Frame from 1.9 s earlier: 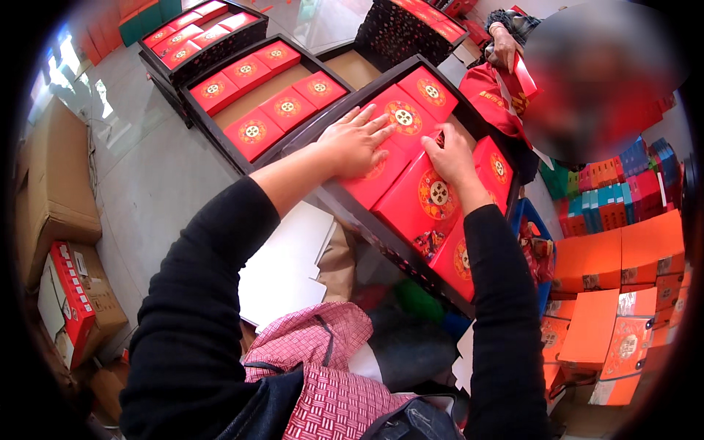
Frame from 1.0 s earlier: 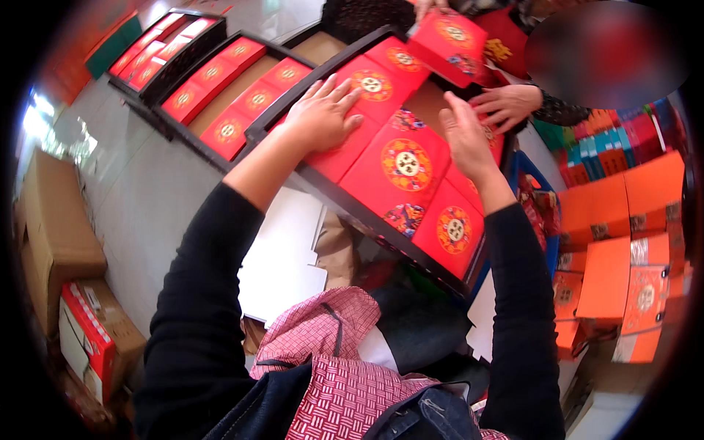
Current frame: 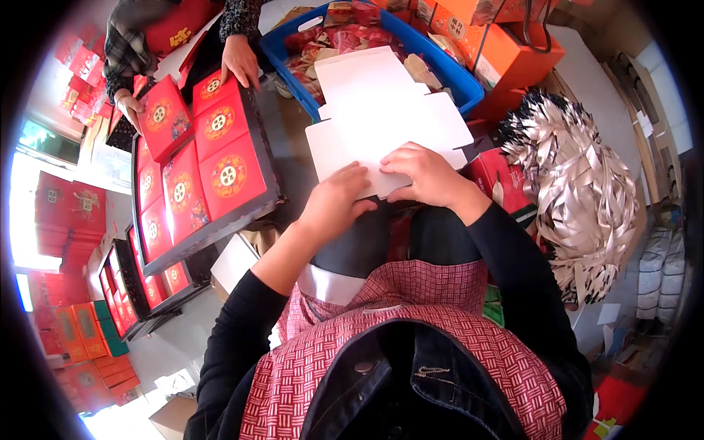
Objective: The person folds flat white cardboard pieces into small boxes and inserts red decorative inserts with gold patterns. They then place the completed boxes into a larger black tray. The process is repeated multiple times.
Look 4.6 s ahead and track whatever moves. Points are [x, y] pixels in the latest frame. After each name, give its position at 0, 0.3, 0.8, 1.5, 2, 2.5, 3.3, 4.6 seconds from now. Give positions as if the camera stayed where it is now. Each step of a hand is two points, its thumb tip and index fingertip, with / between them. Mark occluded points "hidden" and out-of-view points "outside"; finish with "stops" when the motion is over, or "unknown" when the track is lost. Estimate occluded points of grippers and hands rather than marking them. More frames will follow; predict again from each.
foldable red carton with white inside: [383, 123] [385, 120] [387, 122] [388, 111] [418, 243] [406, 261] [376, 198] [396, 279]
left hand: [370, 205]/[368, 183] [364, 196]/[362, 180] [365, 194]/[362, 186] [366, 162]/[363, 156] [351, 310]/[356, 303] [367, 167]/[368, 137] [282, 212]/[271, 177] [379, 290]/[371, 256]
right hand: [395, 197]/[387, 170] [390, 194]/[387, 179] [395, 195]/[388, 179] [382, 165]/[381, 154] [469, 125]/[424, 148] [417, 136]/[410, 120] [448, 164]/[461, 150] [381, 256]/[362, 234]

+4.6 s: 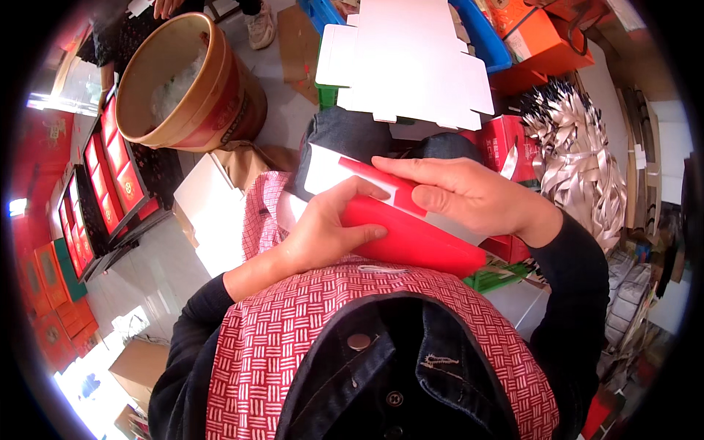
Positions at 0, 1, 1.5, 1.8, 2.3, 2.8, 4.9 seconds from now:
foldable red carton with white inside: [401, 222] [387, 225] [385, 223] [382, 225] [379, 225] stops
left hand: [384, 233]/[379, 191] [372, 234]/[370, 220] [366, 222]/[367, 218] [362, 233]/[357, 197] [364, 243]/[360, 213] [363, 232]/[345, 202] [361, 206]/[365, 198]
right hand: [415, 191]/[384, 162] [392, 216]/[370, 167] [392, 215]/[364, 172] [393, 214]/[366, 173] [394, 213]/[366, 172] [391, 211]/[361, 172] [413, 232]/[383, 200]

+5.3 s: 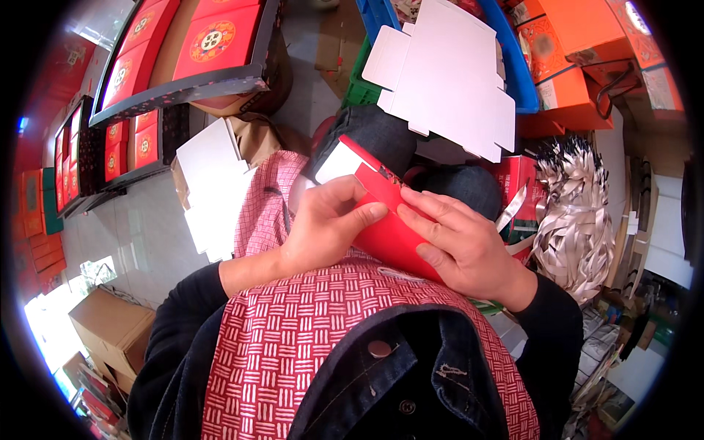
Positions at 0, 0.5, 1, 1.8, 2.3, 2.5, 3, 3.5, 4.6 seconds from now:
foldable red carton with white inside: [392, 225] [429, 151] [405, 77] [387, 82] [383, 79] [383, 78] [385, 81] [385, 80] [406, 176]
left hand: [381, 206]/[384, 201] [445, 50]/[433, 53] [409, 164]/[408, 150] [398, 140]/[398, 121] [398, 142]/[395, 121] [397, 144]/[394, 120] [401, 149]/[397, 118] [399, 150]/[398, 121] [397, 141]/[374, 55]
right hand: [422, 249]/[403, 209] [482, 230]/[494, 168] [422, 148]/[441, 113] [435, 128]/[431, 112] [436, 128]/[430, 110] [432, 133]/[439, 106] [436, 149]/[442, 110] [431, 161]/[439, 119] [422, 189]/[444, 148]

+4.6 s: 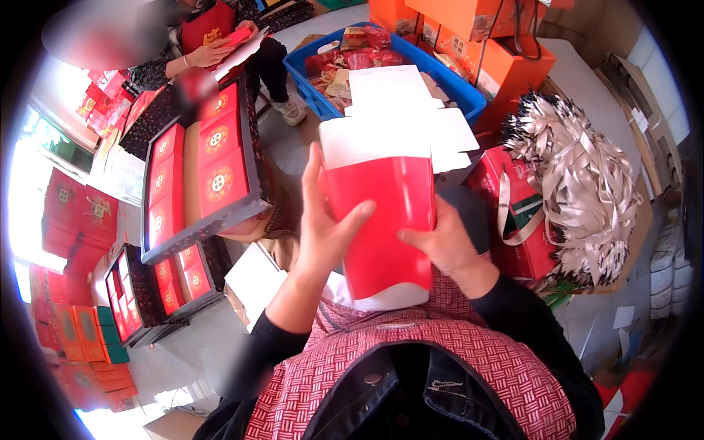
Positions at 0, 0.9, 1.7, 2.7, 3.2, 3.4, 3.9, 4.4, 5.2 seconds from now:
foldable red carton with white inside: [383, 223] [389, 214] [384, 208] [396, 213] [393, 215] [390, 212] [374, 221] [369, 201] [303, 190]
pale yellow food packet: [435, 89] [435, 89] [435, 89] [435, 89] [435, 89] [435, 89] [435, 89] [435, 89] [473, 74]
left hand: [361, 202]/[316, 153] [349, 175]/[355, 157] [357, 186]/[344, 145] [356, 185]/[355, 164] [354, 184]/[356, 164] [349, 181]/[352, 163] [342, 176]/[340, 164] [333, 153]/[343, 150] [246, 167]/[248, 142]
right hand: [403, 227]/[405, 187] [425, 153]/[421, 148] [380, 158]/[365, 151] [424, 156]/[417, 152] [412, 158]/[406, 157] [432, 141]/[414, 143] [389, 174]/[391, 166] [441, 94]/[449, 96] [490, 80]/[488, 74]

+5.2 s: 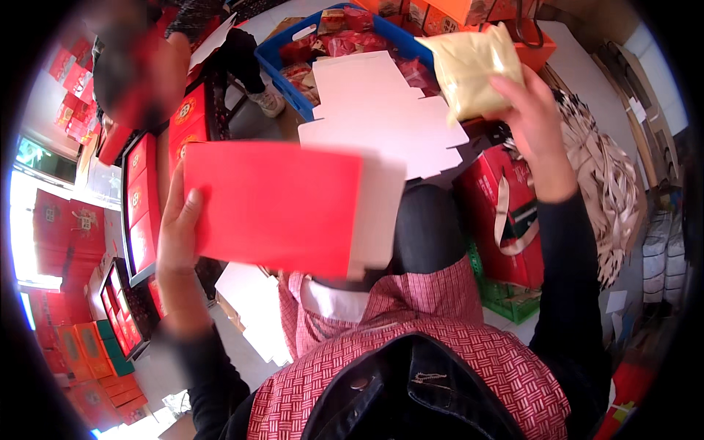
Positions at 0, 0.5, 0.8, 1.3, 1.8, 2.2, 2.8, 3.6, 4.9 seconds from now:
foldable red carton with white inside: [280, 209] [367, 203] [384, 206] [392, 297] [396, 275] [393, 281] [381, 280] [397, 279] [394, 289]
pale yellow food packet: [475, 71] [459, 172] hidden hidden hidden hidden hidden hidden hidden
left hand: [214, 193]/[215, 159] [290, 236]/[290, 206] [323, 258]/[304, 227] [338, 263]/[350, 229] [347, 225]/[367, 210] [353, 241]/[365, 225] [352, 246]/[342, 210] [361, 247]/[355, 225] [398, 261]/[380, 225]
right hand: [495, 78]/[490, 69] [478, 197]/[488, 160] [456, 261]/[515, 192] [431, 277]/[439, 226] [436, 214]/[435, 204] [404, 192]/[397, 203] [390, 225]/[370, 213] [439, 206]/[433, 193] [433, 238]/[423, 235]

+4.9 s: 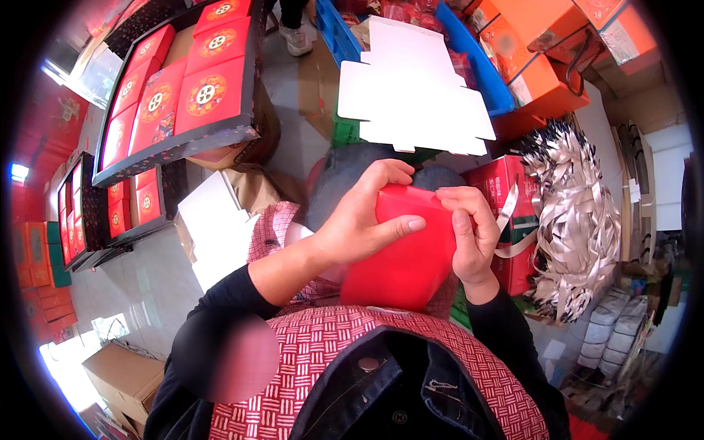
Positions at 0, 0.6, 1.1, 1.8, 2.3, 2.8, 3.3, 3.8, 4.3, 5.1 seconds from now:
foldable red carton with white inside: [401, 251] [388, 235] [324, 99] [160, 38] [192, 34] [188, 31] [195, 32] [204, 32] [171, 62] [171, 62]
left hand: [418, 221]/[408, 180] [337, 139]/[372, 153] [265, 151]/[274, 121] [131, 64]/[134, 60] [157, 46]/[160, 48] [155, 44]/[159, 69] [169, 62]/[161, 58] [213, 34]/[201, 23] [227, 225]/[213, 207] [327, 165]/[330, 152]
right hand: [456, 210]/[447, 204] [417, 200]/[408, 173] [339, 169]/[331, 150] [199, 45]/[196, 34] [220, 29]/[216, 24] [190, 53]/[208, 12] [196, 53]/[214, 16] [208, 31]/[221, 12] [443, 163]/[438, 125] [517, 343]/[500, 331]

